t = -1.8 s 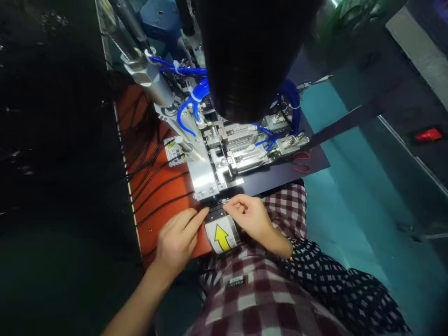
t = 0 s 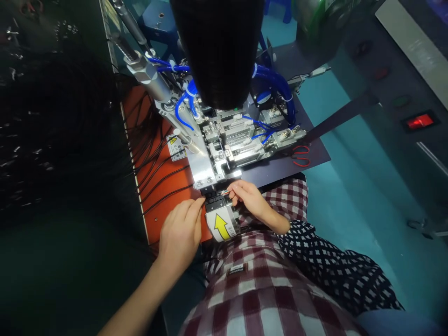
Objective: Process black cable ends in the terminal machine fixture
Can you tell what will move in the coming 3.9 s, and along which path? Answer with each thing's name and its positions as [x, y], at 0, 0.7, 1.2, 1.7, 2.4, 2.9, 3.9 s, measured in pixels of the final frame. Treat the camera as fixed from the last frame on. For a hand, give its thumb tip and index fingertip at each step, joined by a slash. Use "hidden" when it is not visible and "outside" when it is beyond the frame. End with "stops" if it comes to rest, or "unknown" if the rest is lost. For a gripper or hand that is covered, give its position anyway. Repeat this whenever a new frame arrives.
black cable: [207, 199] [221, 193] [222, 194] [223, 192] [196, 206] [170, 200] [170, 200]
left hand: [199, 213]/[208, 199] [215, 207]/[224, 194] [214, 208]/[224, 193] [214, 210]/[223, 194] [196, 232]/[188, 210] [195, 228]/[187, 206] [151, 245]/[154, 237]
right hand: [230, 183]/[228, 191] [228, 190]/[228, 195] [227, 191]/[229, 195] [227, 193]/[229, 196] [225, 189]/[228, 194] [245, 182]/[241, 187] [226, 233]/[219, 209]

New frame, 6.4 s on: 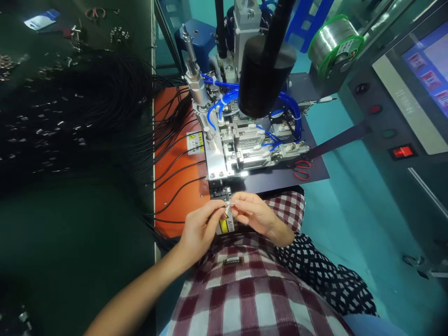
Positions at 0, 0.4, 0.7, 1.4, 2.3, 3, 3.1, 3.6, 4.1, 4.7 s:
right hand: [233, 201]/[233, 207] [235, 202]/[234, 204] [234, 206]/[235, 206] [232, 205]/[236, 210] [233, 204]/[232, 202] [233, 203]/[231, 204] [230, 200]/[230, 205] [226, 205]/[228, 211] [225, 212]/[229, 221] [226, 208]/[226, 209]

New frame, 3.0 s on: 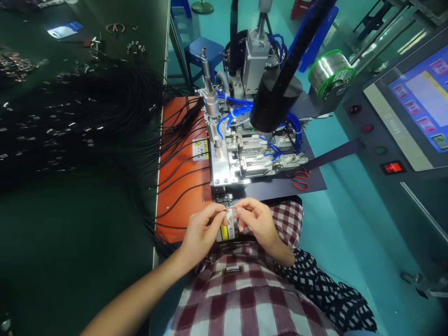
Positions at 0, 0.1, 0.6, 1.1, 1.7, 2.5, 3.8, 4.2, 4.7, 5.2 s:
black cable: [176, 228] [177, 228] [178, 225] [176, 228] [175, 229] [175, 229] [224, 198] stops
left hand: [225, 214]/[227, 215] [225, 215]/[228, 216] [224, 216]/[227, 219] [227, 215]/[225, 216] [225, 213]/[222, 217] [229, 217]/[227, 212] [211, 206]/[223, 199] stops
right hand: [236, 209]/[234, 211] [234, 206]/[233, 212] [230, 212]/[230, 218] [228, 218]/[232, 227] [229, 214]/[229, 216] [233, 209]/[237, 214] [233, 194]/[235, 198] stops

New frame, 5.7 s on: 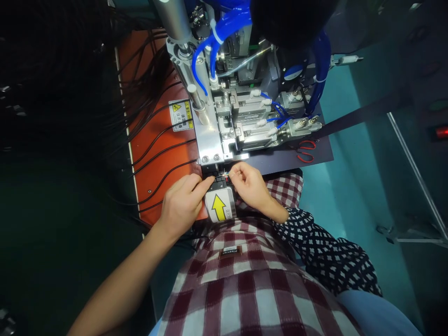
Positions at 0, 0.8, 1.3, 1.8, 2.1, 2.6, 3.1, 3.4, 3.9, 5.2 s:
black cable: [216, 177] [216, 177] [216, 177] [216, 177] [215, 178] [215, 178] [214, 178] [215, 177] [224, 175] [166, 170]
left hand: [200, 186]/[212, 179] [202, 185]/[213, 179] [201, 185]/[213, 178] [202, 185]/[215, 179] [202, 185]/[214, 179] [201, 185]/[213, 179] [201, 186]/[213, 180] [201, 191]/[210, 179] [213, 188]/[223, 177] [188, 201]/[187, 180]
right hand: [230, 173]/[231, 177] [230, 172]/[230, 177] [229, 171]/[228, 177] [229, 179]/[230, 183] [231, 176]/[231, 181] [231, 175]/[232, 178] [227, 170]/[231, 176] [227, 169]/[229, 176] [228, 170]/[230, 175] [251, 167]/[245, 174]

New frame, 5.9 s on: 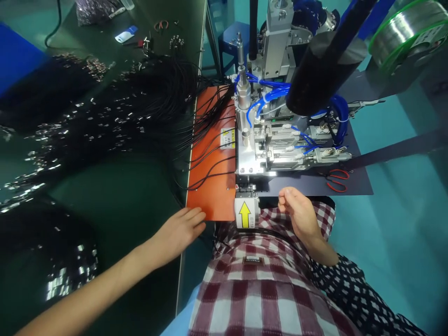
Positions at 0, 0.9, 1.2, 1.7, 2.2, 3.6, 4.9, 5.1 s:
left hand: [198, 225]/[203, 229] [248, 211]/[254, 210] [250, 212]/[254, 210] [250, 208]/[254, 205] [249, 207]/[254, 204] [247, 206]/[252, 204] [250, 208]/[252, 208] [250, 208]/[253, 209]
right hand: [286, 189]/[281, 197] [260, 216]/[262, 207] [260, 208]/[261, 213] [271, 203]/[265, 197] [268, 212]/[260, 201] [258, 203]/[258, 212] [264, 208]/[263, 211] [264, 209]/[262, 210]

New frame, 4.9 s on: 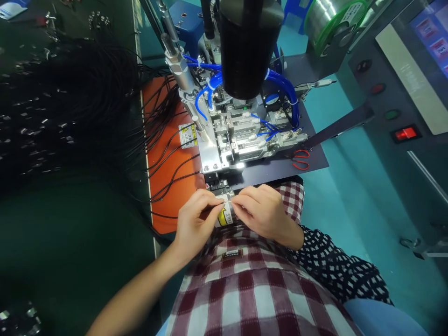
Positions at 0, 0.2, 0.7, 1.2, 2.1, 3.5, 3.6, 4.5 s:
right hand: [234, 202]/[235, 205] [235, 203]/[233, 205] [238, 201]/[232, 198] [229, 202]/[231, 204] [238, 195]/[234, 193] [238, 198]/[230, 197] [238, 198]/[231, 198] [231, 200]/[232, 201]

